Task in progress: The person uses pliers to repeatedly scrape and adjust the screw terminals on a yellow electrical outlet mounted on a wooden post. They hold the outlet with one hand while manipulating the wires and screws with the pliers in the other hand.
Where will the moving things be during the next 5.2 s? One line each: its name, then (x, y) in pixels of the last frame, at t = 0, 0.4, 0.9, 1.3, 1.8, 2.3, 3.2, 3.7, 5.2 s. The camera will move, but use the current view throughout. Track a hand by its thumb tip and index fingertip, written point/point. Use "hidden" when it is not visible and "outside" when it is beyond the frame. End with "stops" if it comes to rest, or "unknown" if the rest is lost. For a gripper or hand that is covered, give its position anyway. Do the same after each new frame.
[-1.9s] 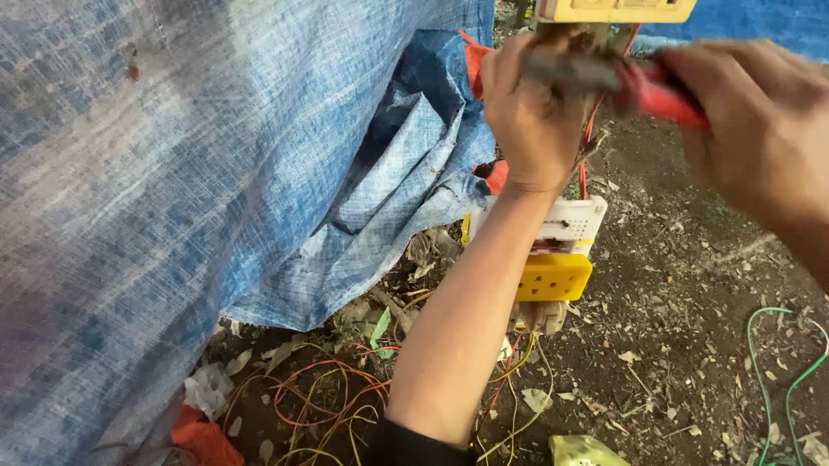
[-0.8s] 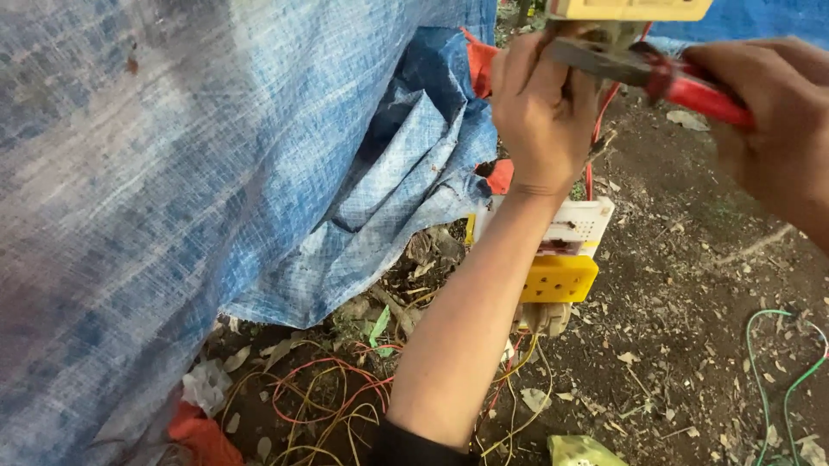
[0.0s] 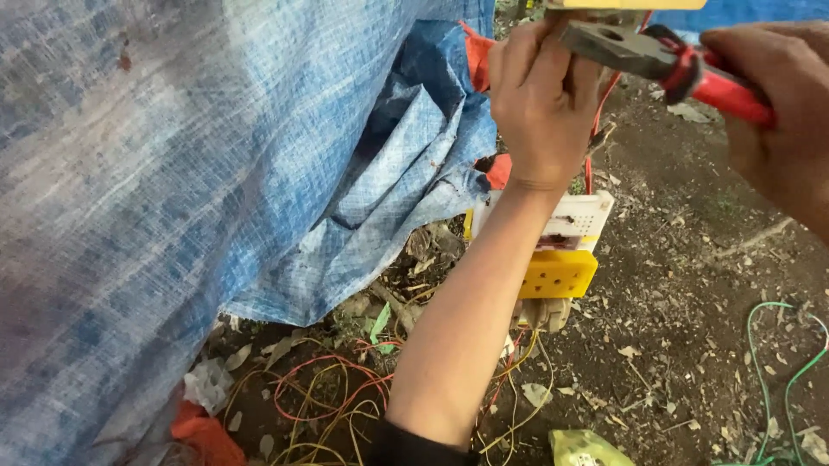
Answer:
red-handled pliers: (680, 73) (653, 62) (652, 61) (681, 67) (734, 74) (711, 98) (691, 78) (696, 76) (650, 65)
left hand: (594, 43)/(584, 19) (600, 48)/(579, 30) (600, 39)/(590, 33) (599, 41)/(594, 19) (596, 40)/(594, 10) (607, 37)/(598, 12) (610, 37)/(591, 18) (592, 35)/(592, 25) (596, 41)/(593, 44)
right hand: (708, 61)/(698, 58) (709, 77)/(688, 41) (715, 68)/(695, 38) (716, 63)/(716, 28) (734, 77)/(730, 30) (716, 91)/(734, 55) (735, 86)/(724, 55) (742, 93)/(731, 47) (695, 54)/(691, 25)

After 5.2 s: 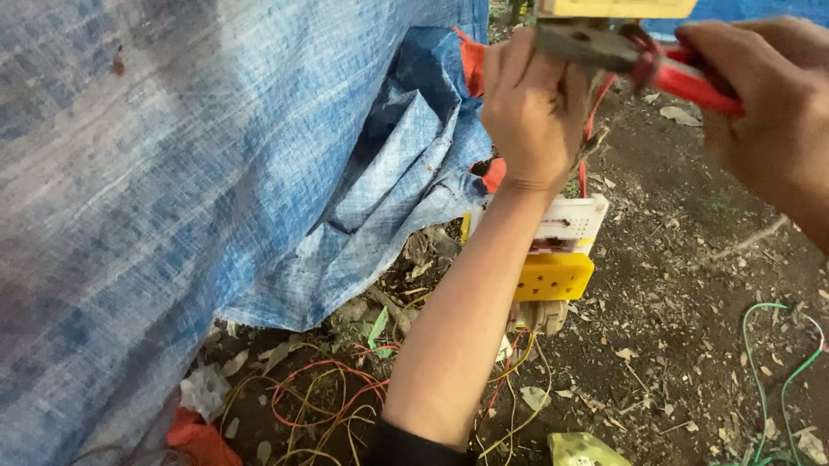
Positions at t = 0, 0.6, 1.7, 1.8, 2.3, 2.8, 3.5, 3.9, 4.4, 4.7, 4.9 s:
red-handled pliers: (648, 65) (652, 57) (683, 105) (676, 117) (644, 71) (701, 95) (657, 68) (711, 112) (787, 124) (757, 265) (664, 330)
left hand: (594, 42)/(590, 45) (592, 42)/(587, 40) (589, 41)/(585, 28) (586, 43)/(583, 28) (584, 50)/(583, 44) (595, 38)/(593, 31) (575, 47)/(578, 43) (591, 35)/(589, 25) (600, 37)/(601, 22) (596, 43)/(592, 32) (599, 31)/(598, 20)
right hand: (692, 54)/(688, 25) (711, 70)/(691, 21) (674, 180)/(663, 152) (666, 172)/(703, 104) (668, 72)/(714, 21) (708, 95)/(762, 52) (671, 75)/(723, 45) (686, 126)/(753, 73) (680, 168)/(744, 112) (669, 302)/(684, 266) (618, 355)/(624, 324)

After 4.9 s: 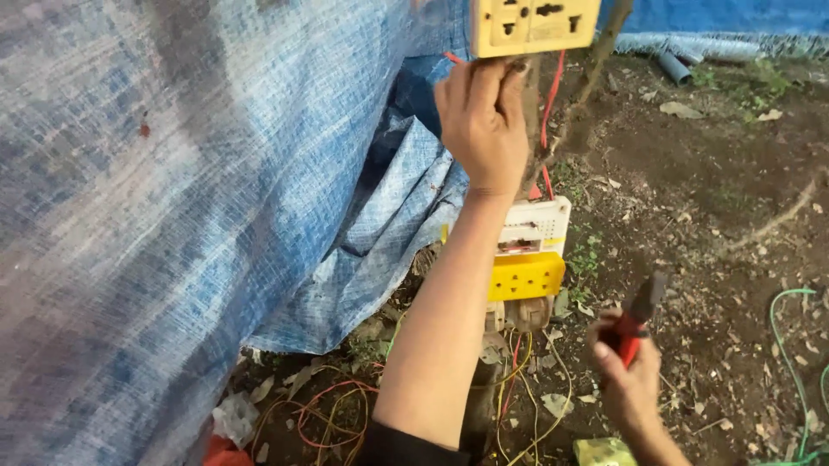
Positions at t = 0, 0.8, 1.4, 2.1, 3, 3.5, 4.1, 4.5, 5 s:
red-handled pliers: (635, 321) (589, 358) (675, 229) (571, 102) (584, 114) (607, 76) (588, 88) (578, 84) (597, 95)
left hand: (517, 69)/(511, 61) (524, 69)/(513, 58) (524, 81)/(520, 63) (516, 78)/(508, 63) (514, 70)/(507, 65) (506, 70)/(499, 58) (504, 80)/(495, 67) (515, 78)/(499, 63) (510, 73)/(505, 66)
right hand: (594, 348)/(600, 319) (572, 402)/(580, 356) (623, 257)/(646, 207) (598, 103)/(605, 63) (619, 95)/(602, 69) (638, 76)/(620, 49) (630, 84)/(608, 52) (622, 83)/(602, 54) (632, 82)/(609, 54)

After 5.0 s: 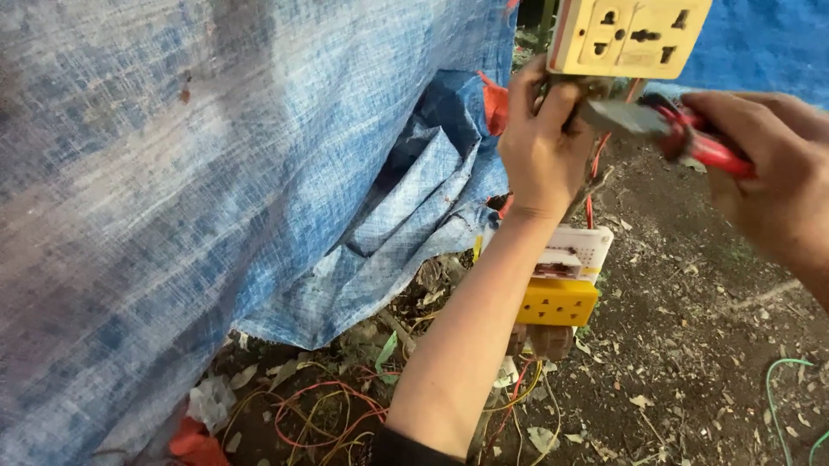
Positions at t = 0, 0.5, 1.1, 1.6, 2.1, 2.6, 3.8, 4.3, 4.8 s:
red-handled pliers: (674, 132) (648, 107) (651, 116) (644, 102) (705, 147) (647, 125) (699, 135) (627, 81) (631, 71)
left hand: (586, 95)/(587, 88) (584, 98)/(581, 92) (581, 101)/(578, 95) (589, 94)/(581, 80) (587, 92)/(583, 82) (594, 108)/(575, 94) (591, 93)/(583, 85) (592, 85)/(580, 74) (600, 87)/(592, 68)
right hand: (714, 124)/(697, 92) (695, 101)/(685, 85) (690, 106)/(680, 87) (693, 111)/(680, 83) (697, 138)/(715, 84) (684, 104)/(687, 91) (682, 143)/(692, 125) (632, 107)/(636, 102) (634, 101)/(639, 81)

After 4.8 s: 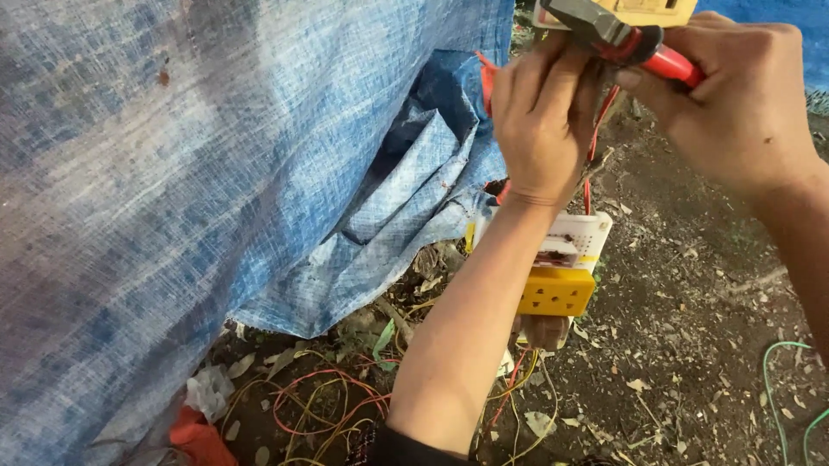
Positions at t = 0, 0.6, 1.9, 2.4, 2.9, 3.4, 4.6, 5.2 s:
red-handled pliers: (635, 45) (629, 53) (728, 127) (676, 88) (686, 90) (732, 112) (647, 80) (646, 90)
left hand: (601, 64)/(593, 43) (596, 67)/(596, 66) (591, 67)/(590, 57) (584, 69)/(586, 64) (593, 68)/(590, 59) (590, 66)/(593, 54) (575, 82)/(579, 74) (591, 74)/(591, 61)
right hand: (638, 78)/(644, 57) (645, 91)/(645, 44) (717, 111)/(718, 77) (707, 87)/(708, 65) (697, 86)/(702, 63) (741, 131)/(724, 64) (688, 78)/(684, 69) (681, 101)/(677, 80)

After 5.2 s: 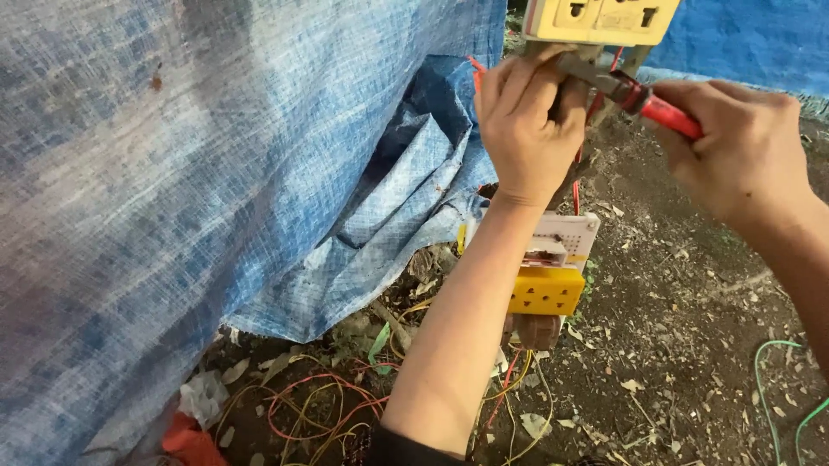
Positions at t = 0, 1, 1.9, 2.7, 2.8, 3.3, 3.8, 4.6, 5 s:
red-handled pliers: (630, 93) (695, 120) (687, 106) (646, 85) (650, 86) (641, 91) (707, 123) (681, 104) (643, 85)
left hand: (577, 78)/(576, 65) (582, 69)/(583, 56) (577, 64)/(574, 55) (575, 72)/(572, 76) (572, 72)/(569, 68) (574, 78)/(572, 64) (578, 70)/(576, 57) (595, 69)/(578, 55) (575, 69)/(568, 69)
right hand: (663, 104)/(659, 84) (691, 98)/(691, 65) (700, 95)/(690, 63) (666, 83)/(674, 72) (676, 89)/(677, 70) (664, 89)/(660, 70) (721, 128)/(694, 67) (710, 95)/(691, 65) (686, 82)/(683, 69)

